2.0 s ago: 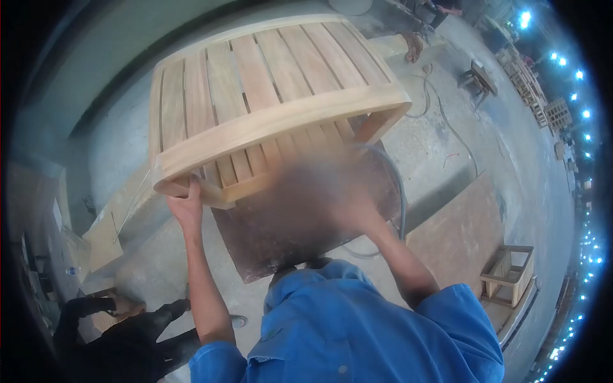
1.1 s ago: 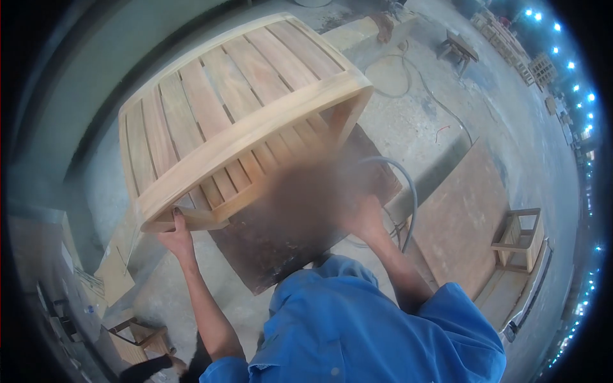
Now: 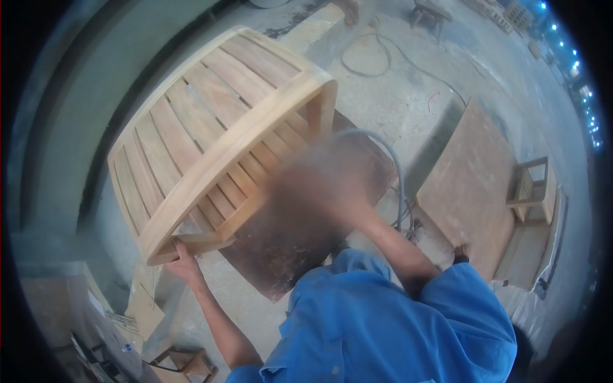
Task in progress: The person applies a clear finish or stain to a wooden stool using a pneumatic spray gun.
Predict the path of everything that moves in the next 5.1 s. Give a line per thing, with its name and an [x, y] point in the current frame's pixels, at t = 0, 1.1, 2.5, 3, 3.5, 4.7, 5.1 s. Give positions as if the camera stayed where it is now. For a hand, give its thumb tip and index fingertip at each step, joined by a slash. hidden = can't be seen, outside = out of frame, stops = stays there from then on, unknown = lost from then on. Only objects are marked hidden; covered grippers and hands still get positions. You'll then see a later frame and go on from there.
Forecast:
slatted wooden stool: [222, 148] [195, 127] [202, 139] [219, 137] [225, 122] [242, 140] [297, 144]
metal spray gun with hose: hidden [304, 245] [261, 231] [225, 210] [226, 198] [393, 247] [456, 327]
dark brown square turntable: [305, 206] [305, 206] [305, 206] [305, 206] [305, 206] [305, 206] [306, 220]
left hand: [177, 239]/[171, 239] [120, 158]/[118, 168] [106, 172]/[76, 170] [167, 144]/[159, 106] [169, 117]/[167, 80] [178, 193]/[163, 175] [283, 237]/[278, 220]
right hand: [308, 187]/[314, 167] [290, 250]/[292, 228] [248, 242]/[243, 217] [231, 232]/[223, 211] [227, 217]/[224, 191] [380, 260]/[390, 233] [433, 340]/[455, 317]

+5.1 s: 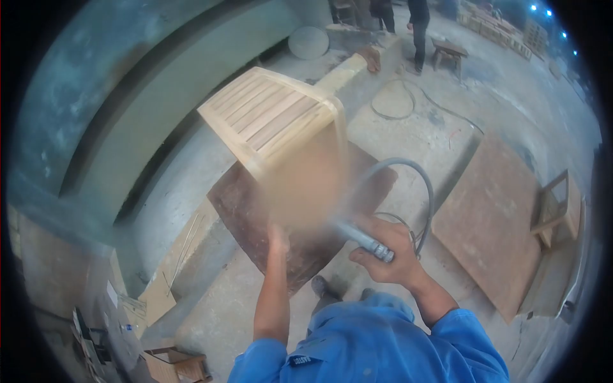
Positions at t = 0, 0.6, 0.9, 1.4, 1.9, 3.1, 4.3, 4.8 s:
slatted wooden stool: [283, 139] [289, 142] [294, 145] [294, 145] [294, 145] [290, 144] [261, 97] [258, 93]
metal spray gun with hose: [362, 239] [347, 267] [346, 274] [439, 231] [399, 244] [347, 223] [354, 185] [365, 156]
left hand: [276, 212]/[276, 204] [273, 239]/[271, 235] [302, 329]/[299, 328] [303, 329]/[301, 327] [314, 328]/[311, 325] [260, 185]/[254, 185] [209, 72]/[207, 87] [203, 68]/[202, 83]
right hand: [344, 255]/[345, 213] [337, 277]/[337, 250] [342, 281]/[342, 262] [422, 242]/[433, 214] [390, 253]/[395, 236] [335, 225]/[345, 213] [341, 190]/[350, 169] [353, 164]/[361, 147]

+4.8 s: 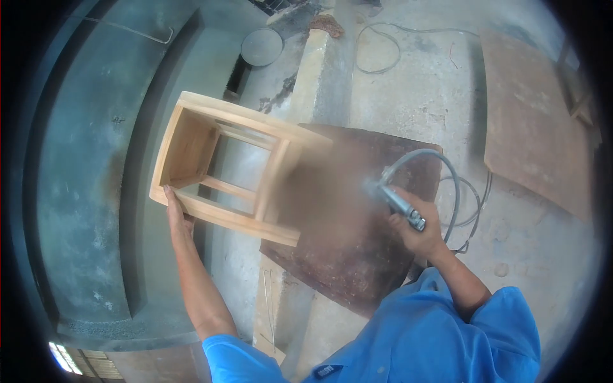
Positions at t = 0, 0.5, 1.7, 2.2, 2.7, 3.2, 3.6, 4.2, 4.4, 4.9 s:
slatted wooden stool: [235, 168] [227, 163] [242, 134] [221, 127] [192, 134] [213, 156] [280, 172] [305, 140] [290, 151] outside
metal spray gun with hose: [397, 202] [377, 184] [306, 94] [273, 94] [226, 135] [315, 110] [409, 96] [515, 177] [510, 166] [498, 178]
left hand: [164, 186]/[178, 191] [168, 182]/[175, 194] [176, 172]/[180, 184] [172, 175]/[175, 186] [178, 187]/[180, 196] [236, 225]/[227, 236] [333, 268]/[321, 261] [238, 167]/[245, 160] [222, 184]/[234, 172] outside/[272, 378]
right hand: [387, 221]/[386, 191] [374, 200]/[364, 177] [306, 99]/[306, 96] [271, 98]/[272, 94] [226, 140]/[224, 137] [289, 108]/[286, 104] [405, 99]/[405, 98] [511, 183]/[512, 170] [507, 170]/[507, 162] [492, 186]/[493, 181]

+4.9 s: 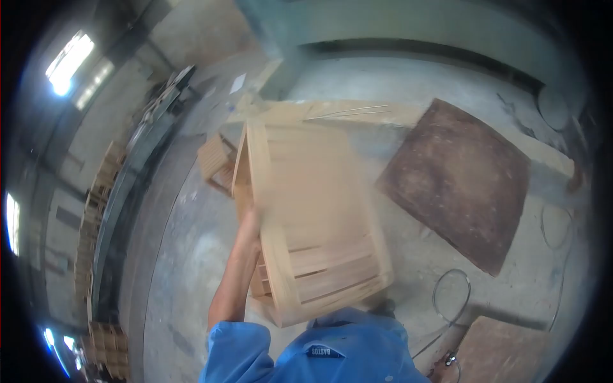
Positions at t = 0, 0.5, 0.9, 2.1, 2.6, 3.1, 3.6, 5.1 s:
slatted wooden stool: [306, 220] [241, 255] [239, 273] hidden hidden [242, 336] [242, 336] hidden
metal spray gun with hose: [450, 359] [404, 348] [340, 324] hidden outside outside outside outside
left hand: [270, 196]/[275, 194] [230, 248]/[236, 252] [217, 279]/[226, 280] unknown
right hand: [446, 355]/[448, 355] [383, 337]/[398, 329] [330, 327]/[346, 317] unknown

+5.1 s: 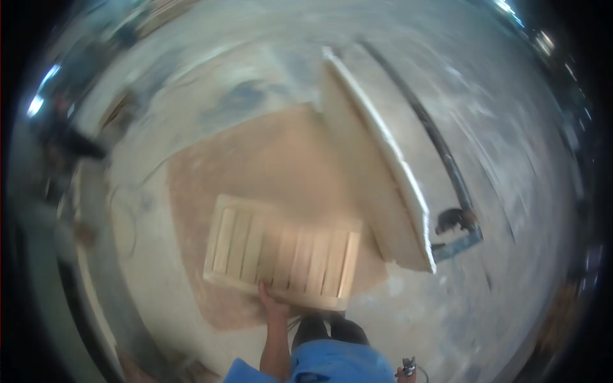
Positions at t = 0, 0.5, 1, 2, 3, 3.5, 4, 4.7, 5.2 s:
slatted wooden stool: [283, 254] hidden hidden hidden outside outside outside hidden hidden
metal spray gun with hose: [409, 367] hidden hidden [242, 378] outside outside outside outside outside

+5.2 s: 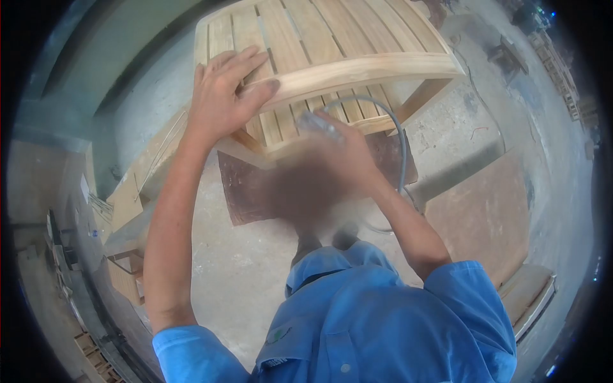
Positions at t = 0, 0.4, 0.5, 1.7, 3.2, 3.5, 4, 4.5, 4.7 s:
slatted wooden stool: [321, 72] [312, 75] [313, 76] [327, 76] [332, 74] stops
metal spray gun with hose: [320, 125] [330, 114] [332, 117] hidden [364, 122] [385, 130] [403, 150] [374, 92] [377, 97]
left hand: [270, 89]/[261, 57] [265, 87]/[252, 57] [264, 86]/[250, 57] [269, 81]/[248, 62] [261, 78]/[245, 59] stops
right hand: [314, 141]/[318, 119] [324, 126]/[328, 105] [327, 130]/[330, 107] [348, 176]/[350, 151] [358, 131]/[362, 110] [379, 142]/[384, 120] [392, 156]/[397, 133] [365, 95]/[373, 79] [368, 102]/[376, 85]

